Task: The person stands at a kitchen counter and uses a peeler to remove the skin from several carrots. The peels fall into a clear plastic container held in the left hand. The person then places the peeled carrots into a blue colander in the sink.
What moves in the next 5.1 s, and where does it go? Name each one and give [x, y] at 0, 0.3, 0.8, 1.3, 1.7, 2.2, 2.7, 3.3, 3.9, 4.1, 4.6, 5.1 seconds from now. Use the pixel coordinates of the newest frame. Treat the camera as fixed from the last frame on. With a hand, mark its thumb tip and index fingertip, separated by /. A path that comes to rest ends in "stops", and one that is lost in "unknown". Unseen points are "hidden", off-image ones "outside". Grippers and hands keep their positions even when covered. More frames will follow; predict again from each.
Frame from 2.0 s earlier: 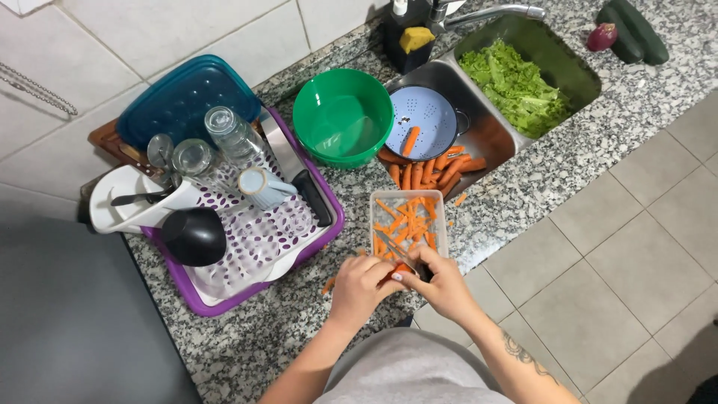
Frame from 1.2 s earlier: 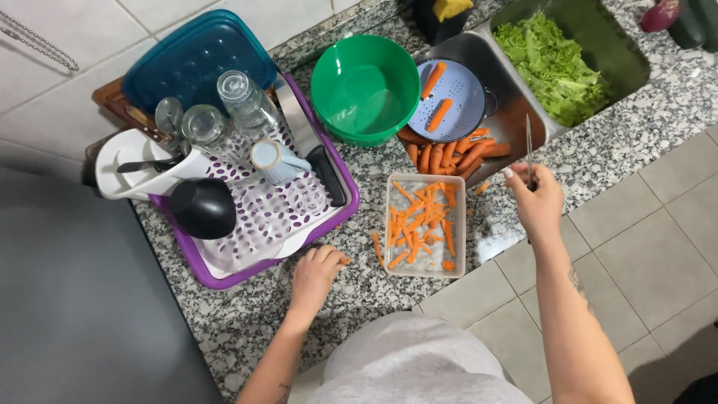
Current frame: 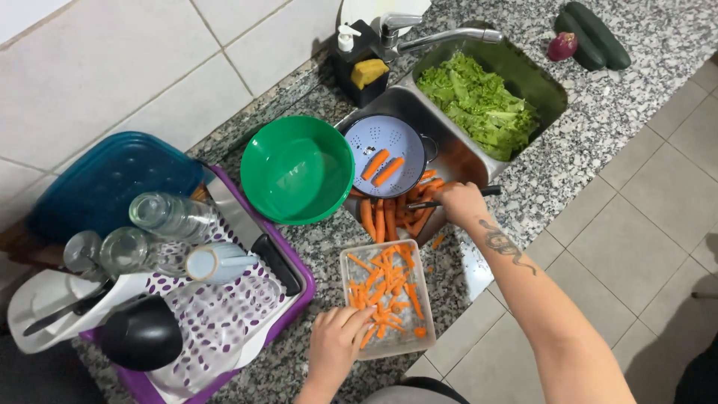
black-handled knife: [447, 200] [411, 209] [424, 206] [457, 287] [416, 323] [394, 322] [393, 331] [396, 327] [394, 326] [405, 317] [385, 362] [406, 315]
thick carrot: hidden hidden hidden [414, 319] [394, 355] [369, 349] [361, 340] [371, 347] [359, 323] [355, 319] [368, 364] [358, 354]
left hand: [369, 327]/[373, 309] [368, 320]/[370, 308] [357, 321]/[362, 314] [396, 341]/[395, 307] [367, 373]/[373, 345] [373, 372]/[363, 353] [370, 350]/[376, 328] [382, 350]/[379, 342] [379, 331]/[365, 312] [350, 333]/[360, 318] [377, 385]/[379, 344] [354, 380]/[367, 372]
right hand: [452, 203]/[431, 201] [421, 205]/[412, 206] [436, 208]/[428, 207] [426, 316]/[425, 300] [425, 356]/[424, 346] [390, 318]/[401, 349] [381, 360]/[396, 347] [386, 353]/[402, 341] [394, 323]/[396, 348] [393, 339]/[403, 325] [391, 375]/[391, 358] [406, 323]/[415, 327]

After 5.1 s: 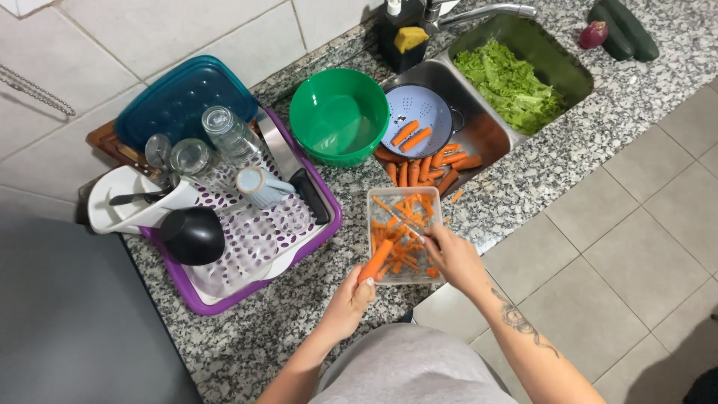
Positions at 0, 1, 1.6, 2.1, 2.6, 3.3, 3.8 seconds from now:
black-handled knife: [421, 236] [425, 233] [418, 237] [396, 272] [426, 234] [418, 232] [413, 243]
thick carrot: [376, 260] [385, 267] [392, 267] [379, 250] [373, 251] [382, 259] [381, 258]
left hand: [370, 279]/[381, 278] [374, 275]/[383, 295] [389, 283]/[385, 277] [373, 270]/[369, 275] [368, 269]/[373, 274] [375, 272]/[381, 283] [379, 271]/[377, 269]
right hand: [421, 242]/[428, 248] [425, 243]/[418, 236] [405, 242]/[406, 253] [405, 280]/[400, 263] [433, 247]/[429, 236] [420, 239]/[411, 242] [415, 255]/[414, 238]

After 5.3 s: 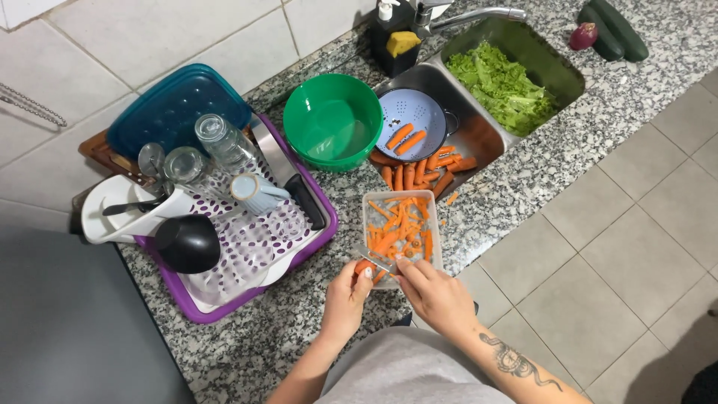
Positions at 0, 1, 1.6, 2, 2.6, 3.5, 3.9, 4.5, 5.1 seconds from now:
black-handled knife: [393, 273] [427, 233] [403, 253] [426, 234] [415, 243] [414, 253] [461, 198] [455, 189] [441, 222]
thick carrot: [376, 254] [374, 261] [372, 263] [376, 261] [377, 261] [386, 268] [355, 261] [351, 191] [379, 213]
left hand: [369, 272]/[375, 273] [359, 272]/[375, 286] [375, 276]/[376, 278] [370, 279]/[372, 279] [370, 275]/[380, 289] [385, 273]/[384, 268] [359, 256]/[365, 256] [354, 203]/[345, 192] [386, 225]/[378, 217]
right hand: [401, 280]/[400, 263] [426, 240]/[422, 237] [407, 261]/[403, 246] [428, 244]/[427, 233] [419, 249]/[417, 237] [402, 257]/[405, 264] [446, 218]/[453, 207] [437, 193]/[444, 190] [424, 234]/[429, 224]

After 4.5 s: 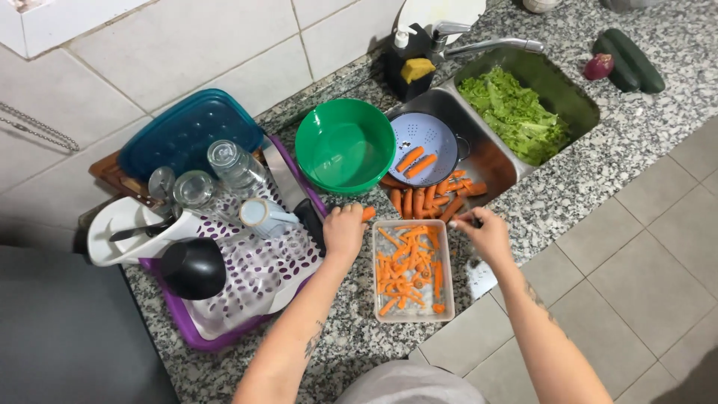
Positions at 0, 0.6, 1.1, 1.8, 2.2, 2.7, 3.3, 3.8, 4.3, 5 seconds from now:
black-handled knife: [469, 221] [454, 257] [438, 271] [428, 282] [415, 309] [430, 287] [455, 276] [428, 304] [447, 280] [420, 289]
thick carrot: [361, 215] [390, 245] [406, 294] [399, 299] [394, 301] [407, 312] [401, 294] [396, 297] [393, 299] [386, 297]
left hand: [364, 228]/[355, 217] [398, 258]/[390, 248] [405, 301]/[402, 296] [388, 311]/[398, 321] [386, 304]/[402, 319] [402, 315]/[414, 330] [391, 310]/[396, 308] [388, 307]/[397, 315] [382, 309]/[395, 323] [384, 302]/[393, 318]
right hand: [451, 225]/[458, 221] [437, 268]/[442, 257] [427, 279]/[426, 267] [445, 298]/[431, 277] [432, 317]/[418, 293] [419, 284]/[417, 298] [453, 284]/[447, 269] [433, 307]/[429, 288] [450, 284]/[445, 271] [418, 292]/[412, 279]

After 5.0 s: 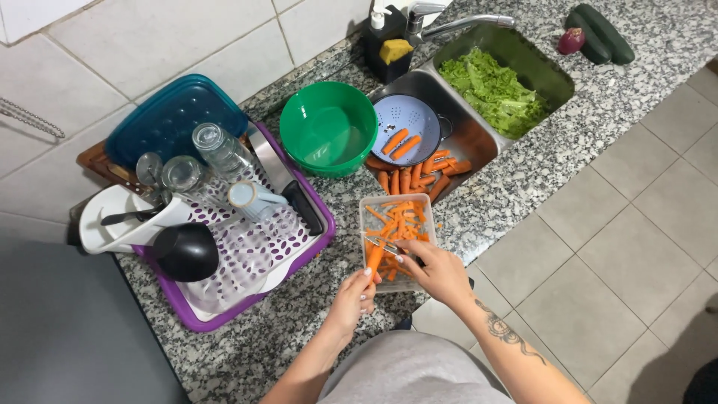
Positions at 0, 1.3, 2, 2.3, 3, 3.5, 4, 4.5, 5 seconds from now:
black-handled knife: [404, 254] [424, 237] [424, 238] [412, 246] [411, 259] [413, 258] [429, 238] [432, 236] [410, 248]
thick carrot: [372, 265] [384, 262] [380, 267] [394, 276] [379, 266] [380, 264] [378, 262] [381, 265] [388, 266]
left hand: [371, 269]/[380, 284] [377, 275]/[388, 284] [377, 277]/[387, 291] [388, 278]/[399, 296] [375, 273]/[385, 278] [374, 278]/[376, 276] [374, 279]/[375, 274] [373, 275]/[389, 287] [382, 277]/[394, 284]
right hand: [401, 257]/[396, 246] [430, 253]/[417, 229] [429, 248]/[417, 227] [404, 246]/[400, 257] [410, 269]/[411, 255] [415, 258]/[411, 250] [429, 245]/[425, 237] [430, 243]/[429, 236] [402, 252]/[398, 254]

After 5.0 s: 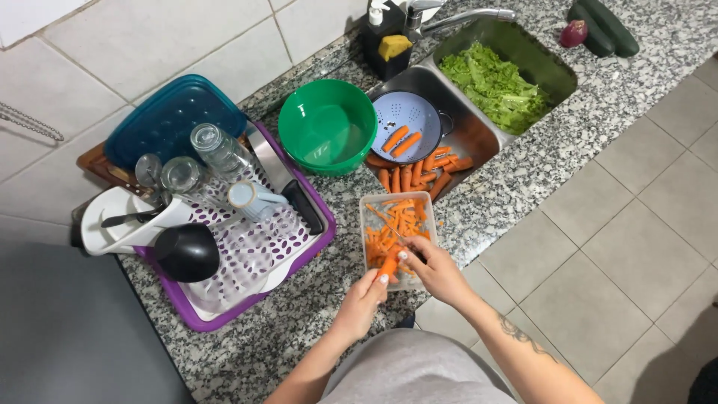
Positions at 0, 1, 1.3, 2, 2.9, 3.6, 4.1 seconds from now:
black-handled knife: [411, 248] [426, 255] [431, 238] [445, 220] [434, 249] [452, 278] [508, 307]
thick carrot: [388, 266] [385, 268] [384, 263] [375, 262] [330, 283] [389, 251] [391, 250]
left hand: [383, 277]/[395, 284] [376, 281]/[386, 292] [376, 279]/[386, 292] [372, 279]/[367, 257] [341, 280]/[339, 261] [411, 263]/[410, 245] [395, 266]/[395, 240]
right hand: [402, 252]/[398, 253] [426, 251]/[426, 254] [431, 245]/[430, 248] [437, 228]/[442, 223] [438, 256]/[432, 245] [454, 283]/[450, 278] [506, 313]/[503, 305]

